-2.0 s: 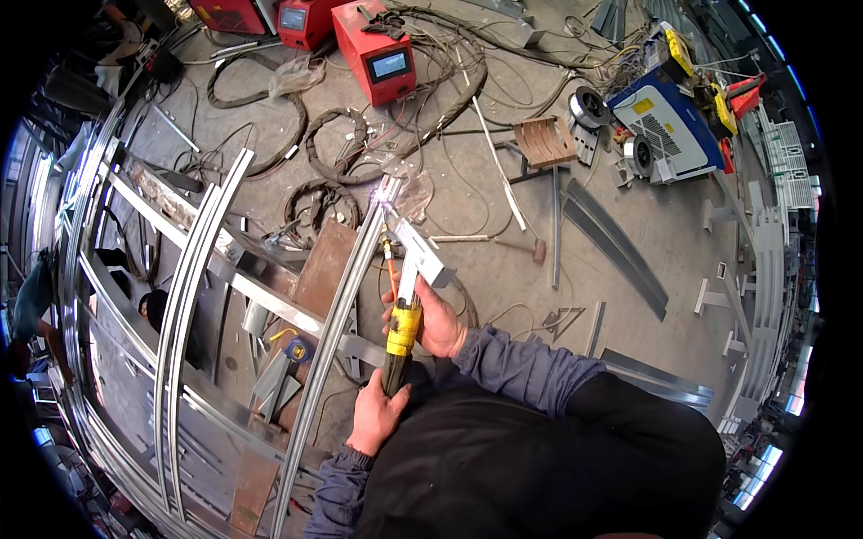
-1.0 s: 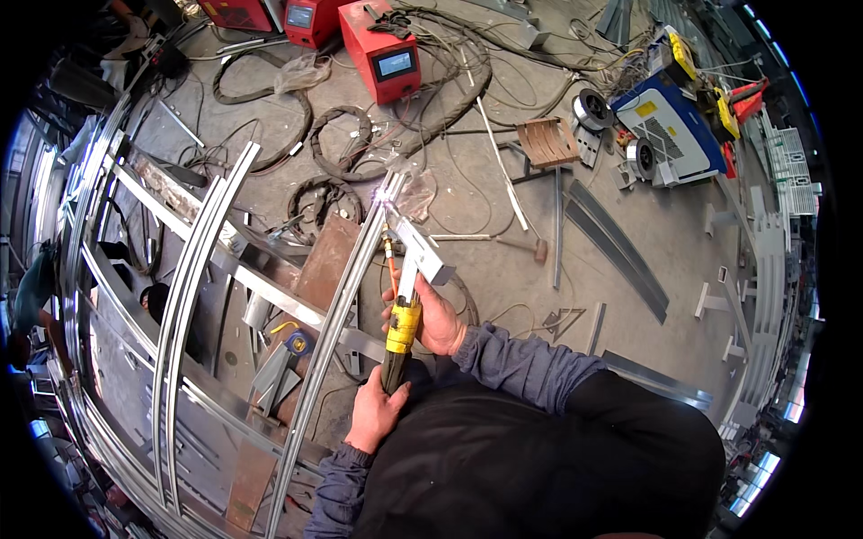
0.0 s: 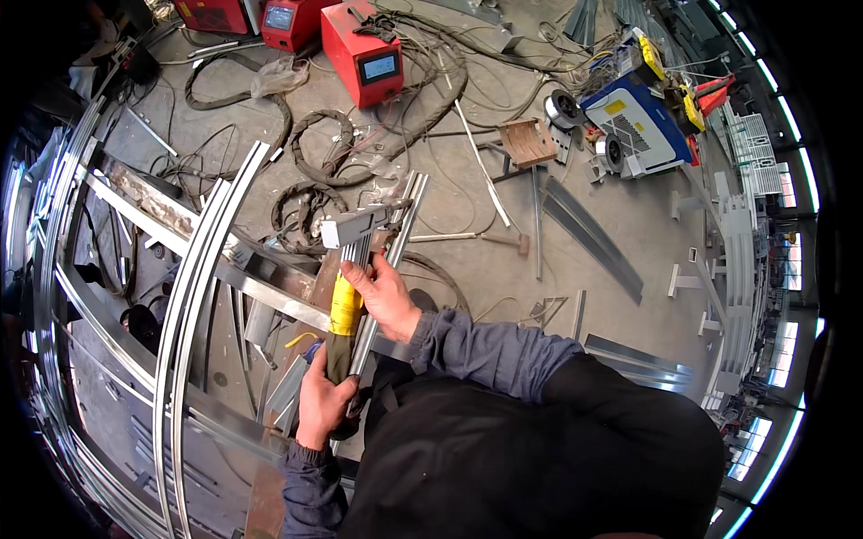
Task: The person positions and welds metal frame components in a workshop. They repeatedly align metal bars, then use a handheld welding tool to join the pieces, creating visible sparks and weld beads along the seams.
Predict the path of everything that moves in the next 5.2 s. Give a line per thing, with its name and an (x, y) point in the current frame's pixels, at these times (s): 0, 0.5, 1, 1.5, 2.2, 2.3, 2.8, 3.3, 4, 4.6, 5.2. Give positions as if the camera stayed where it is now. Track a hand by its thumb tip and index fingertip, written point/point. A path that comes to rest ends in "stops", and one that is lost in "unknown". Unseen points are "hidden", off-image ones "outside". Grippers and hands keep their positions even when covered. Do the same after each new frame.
handheld laser welding gun with yellow-taped grip: (353, 261) (350, 256) (351, 255) (351, 256) (350, 261) (348, 262) (364, 323) (363, 409) (422, 428) (406, 419) (404, 420)
left hand: (355, 379)/(340, 343) (352, 370)/(342, 336) (353, 370)/(342, 335) (351, 374)/(342, 338) (349, 378)/(339, 342) (348, 378)/(338, 342) (358, 418)/(359, 399) (404, 475)/(398, 461) (451, 483)/(433, 474) (434, 479)/(414, 470) (431, 479)/(412, 470)
right hand: (347, 264)/(349, 267) (342, 256)/(347, 262) (344, 255)/(347, 263) (344, 257)/(348, 265) (342, 262)/(346, 270) (341, 262)/(345, 268) (359, 339)/(359, 306) (380, 440)/(359, 411) (426, 438)/(408, 435) (413, 418)/(392, 421) (411, 422)/(391, 423)

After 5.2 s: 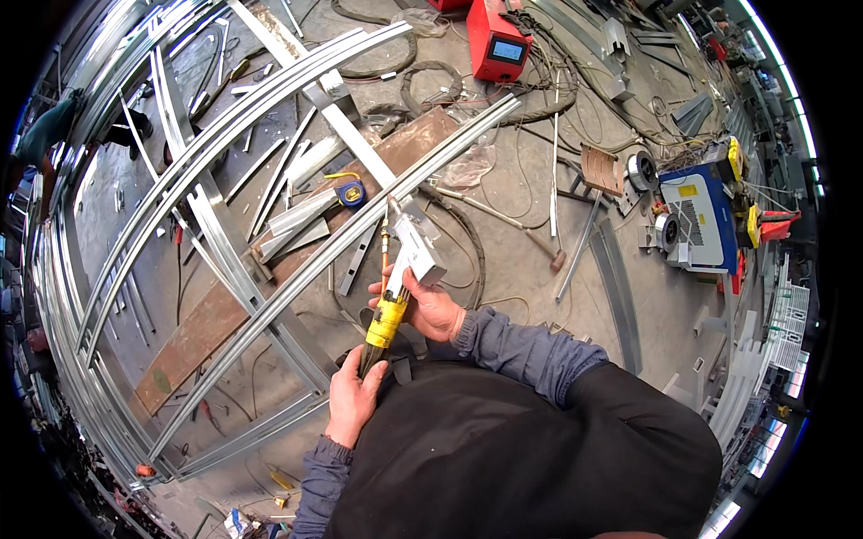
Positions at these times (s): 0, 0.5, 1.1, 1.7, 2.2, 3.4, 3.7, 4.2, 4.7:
handheld laser welding gun with yellow-taped grip: (401, 272) (397, 275) (395, 277) (392, 281) (385, 288) (305, 205) stops
left hand: (385, 364)/(369, 347) (385, 364)/(368, 346) (383, 367)/(368, 350) (380, 370)/(366, 354) (368, 381)/(360, 366) (237, 298)/(249, 261) stops

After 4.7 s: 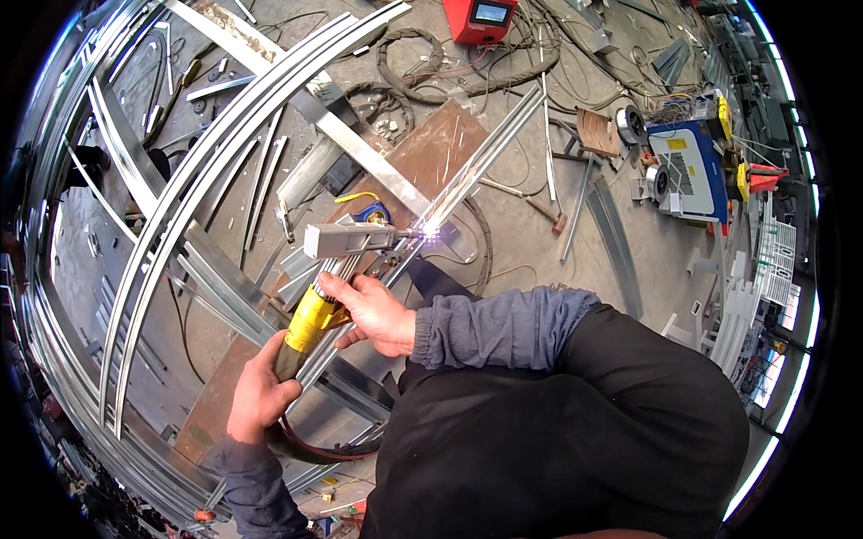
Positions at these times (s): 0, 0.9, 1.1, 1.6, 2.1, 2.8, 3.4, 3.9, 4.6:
handheld laser welding gun with yellow-taped grip: (334, 267) (332, 273) (332, 275) (327, 326) (275, 441) (354, 449) (364, 416) (359, 412) (356, 416)
left hand: (295, 383)/(290, 336) (293, 393)/(289, 344) (295, 394)/(288, 344) (352, 461)/(319, 414) (397, 455)/(343, 463) (399, 456)/(387, 437) (379, 430)/(359, 411) (372, 426)/(354, 408) (366, 428)/(350, 407)
right hand: (325, 272)/(318, 290) (322, 282)/(318, 298) (322, 284)/(317, 299) (325, 349)/(324, 335) (305, 483)/(269, 427) (383, 474)/(353, 447) (392, 427)/(381, 401) (384, 420)/(378, 397) (382, 426)/(380, 406)

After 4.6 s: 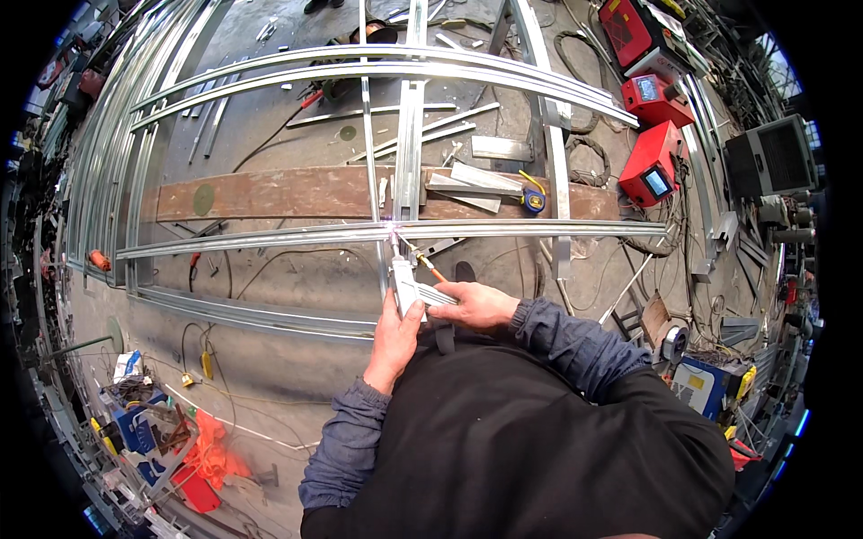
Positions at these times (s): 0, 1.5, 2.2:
handheld laser welding gun with yellow-taped grip: (414, 288) (425, 290) (465, 264)
left hand: (419, 300)/(408, 283) (431, 300)/(417, 285) (485, 295)/(430, 240)
right hand: (434, 311)/(435, 302) (446, 312)/(443, 301) (483, 271)/(461, 263)

